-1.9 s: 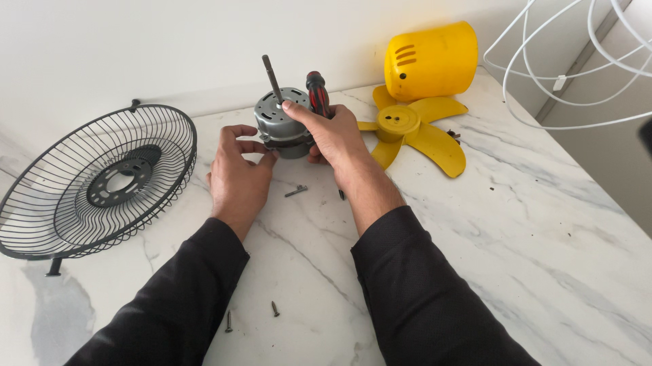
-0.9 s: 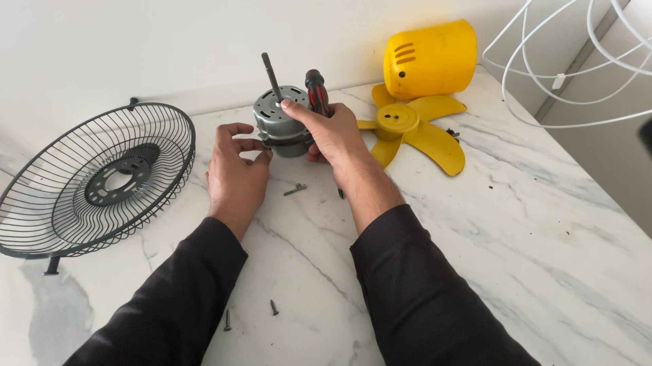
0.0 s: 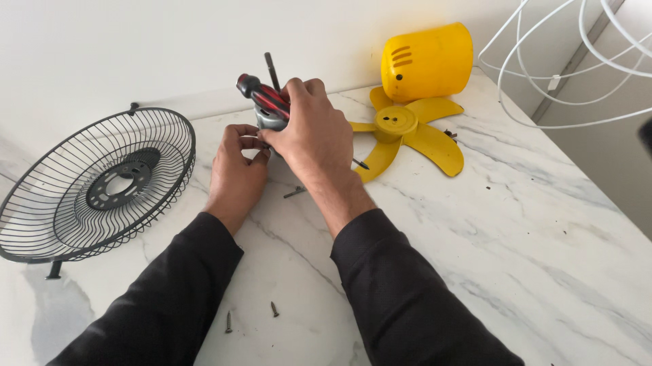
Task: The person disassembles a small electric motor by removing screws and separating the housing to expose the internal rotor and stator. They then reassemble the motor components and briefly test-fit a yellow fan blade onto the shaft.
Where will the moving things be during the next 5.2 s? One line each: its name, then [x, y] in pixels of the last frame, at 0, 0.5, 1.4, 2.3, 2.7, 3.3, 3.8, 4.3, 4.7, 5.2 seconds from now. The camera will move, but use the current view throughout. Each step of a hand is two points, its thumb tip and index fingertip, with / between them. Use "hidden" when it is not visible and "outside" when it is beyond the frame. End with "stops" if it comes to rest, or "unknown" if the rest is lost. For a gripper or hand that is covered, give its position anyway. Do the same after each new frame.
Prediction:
gray electric motor: [270, 120] [271, 103] [274, 132] stops
red and black screwdriver: [273, 103] [258, 115] [302, 88] [305, 97] stops
left hand: [265, 154]/[254, 132] [256, 147]/[240, 128] [247, 130]/[245, 129] [244, 124]/[244, 129] stops
right hand: [263, 134]/[289, 100] [252, 124]/[291, 94] [260, 106]/[311, 104] [267, 113]/[324, 93] [266, 113]/[315, 103] stops

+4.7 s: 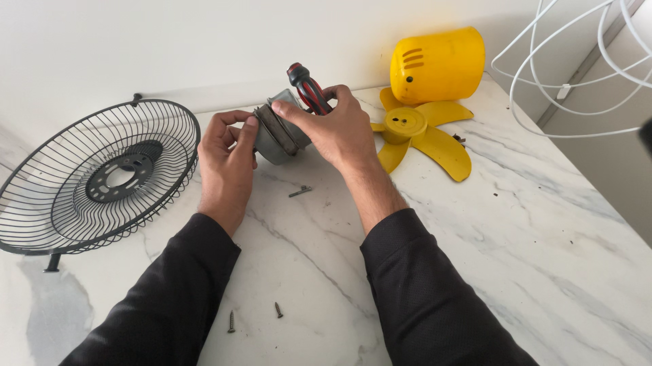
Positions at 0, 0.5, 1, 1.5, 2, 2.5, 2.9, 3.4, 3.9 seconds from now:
red and black screwdriver: [312, 96] [312, 95] [310, 94] [332, 55] [344, 53] [350, 60] stops
right hand: [276, 108]/[322, 102] [276, 107]/[322, 103] [275, 102]/[327, 85] [316, 65]/[344, 59] [361, 28]/[345, 47] [370, 38]/[357, 47] [362, 43]/[355, 46] stops

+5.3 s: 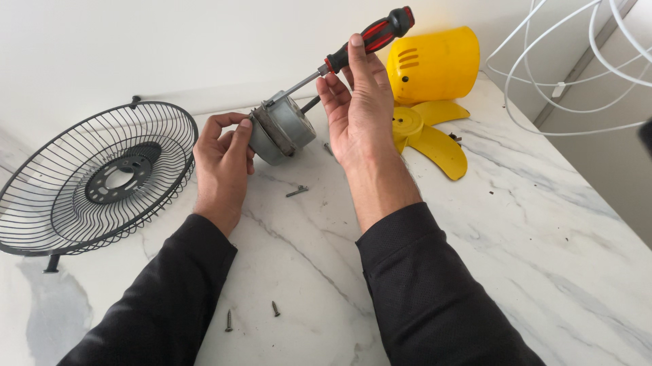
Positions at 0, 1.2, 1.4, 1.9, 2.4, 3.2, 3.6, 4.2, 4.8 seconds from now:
left hand: [247, 121]/[250, 126] [250, 123]/[249, 126] [250, 123]/[249, 127] [246, 124]/[250, 125] [249, 125]/[250, 126] [248, 124]/[251, 126] [249, 126]/[250, 126] [252, 125]/[251, 122] [264, 129]/[245, 121]
right hand: [356, 40]/[349, 48] [349, 41]/[346, 39] [348, 39]/[344, 36] [350, 38]/[347, 37] [349, 39]/[348, 37] [351, 30]/[340, 45] [346, 39]/[342, 38] [348, 35]/[344, 39] [351, 39]/[353, 45]

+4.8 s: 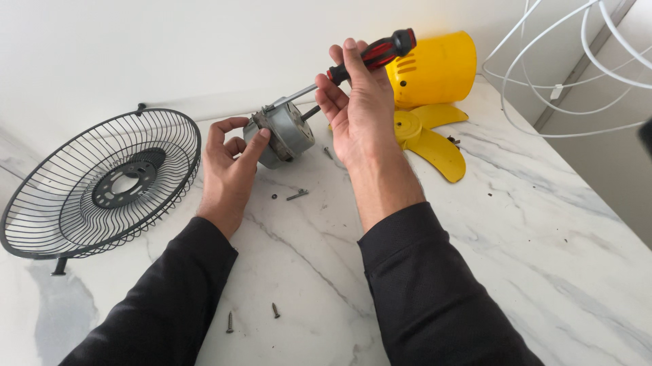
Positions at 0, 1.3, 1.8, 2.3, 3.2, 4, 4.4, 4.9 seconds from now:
red and black screwdriver: [341, 72] [338, 60] [335, 57] [336, 61] [332, 55] [336, 57] [338, 58] [344, 68]
right hand: [350, 45]/[353, 50] [356, 45]/[354, 42] [354, 36]/[346, 35] [353, 39]/[348, 40] [348, 43]/[344, 36] [350, 44]/[347, 40] [356, 43]/[349, 40] [355, 49]/[350, 49]

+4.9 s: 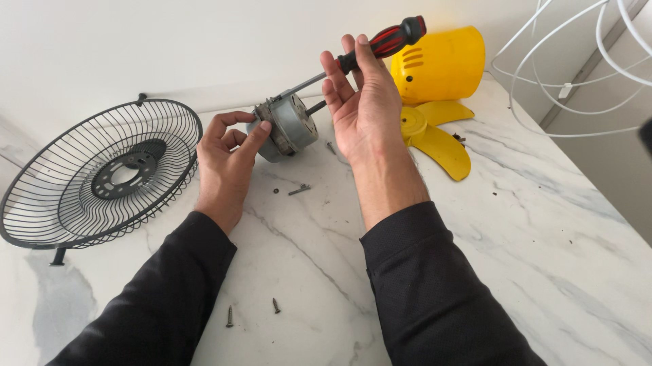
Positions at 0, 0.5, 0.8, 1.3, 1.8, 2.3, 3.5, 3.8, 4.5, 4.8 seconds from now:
red and black screwdriver: [350, 61] [348, 52] [351, 52] [350, 50] [353, 59] [351, 51] [346, 44] [348, 45] stops
right hand: [363, 41]/[358, 41] [369, 45]/[358, 40] [378, 42]/[362, 42] [371, 39]/[367, 28] [366, 37]/[368, 35] [377, 27]/[361, 23] [363, 23]/[352, 21] [370, 38]/[362, 35] [374, 38]/[366, 34] [375, 36]/[370, 28]

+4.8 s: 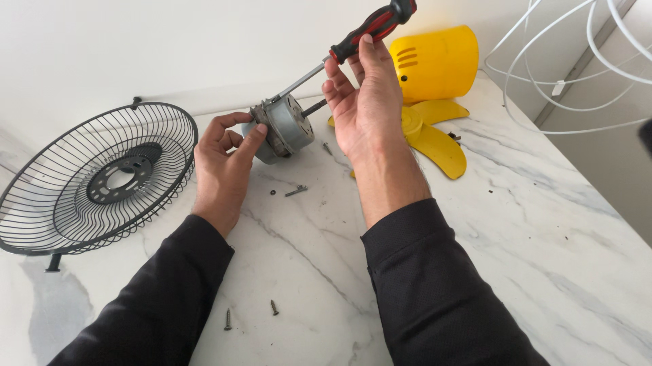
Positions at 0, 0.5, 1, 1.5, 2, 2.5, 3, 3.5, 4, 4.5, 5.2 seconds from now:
gray electric motor: [279, 127] [279, 126] [278, 125] [278, 127] [267, 129] [271, 124] [279, 122] [280, 119] [271, 119] [258, 123] [261, 123]
red and black screwdriver: [344, 49] [346, 50] [365, 60] [302, 64] [276, 80] [293, 70] [345, 63] [360, 74] [335, 80] [337, 74] [330, 80]
long thin bolt: hidden hidden [260, 104] hidden hidden hidden [309, 79] [323, 83] [297, 88] [298, 84] [293, 95]
left hand: [262, 129]/[253, 123] [261, 128]/[253, 121] [260, 128]/[251, 121] [260, 127]/[253, 117] [277, 134]/[251, 115] [293, 143]/[249, 111] [291, 139]/[248, 116] [271, 141]/[244, 112] [243, 127]/[241, 115] [229, 136]/[233, 120] [238, 144]/[240, 109]
right hand: [368, 37]/[363, 30] [364, 39]/[362, 30] [380, 38]/[366, 48] [281, 84]/[315, 43] [271, 100]/[290, 53] [285, 84]/[307, 41] [318, 67]/[349, 50] [334, 76]/[364, 69] [308, 83]/[335, 72] [311, 78]/[334, 67] [304, 89]/[330, 74]

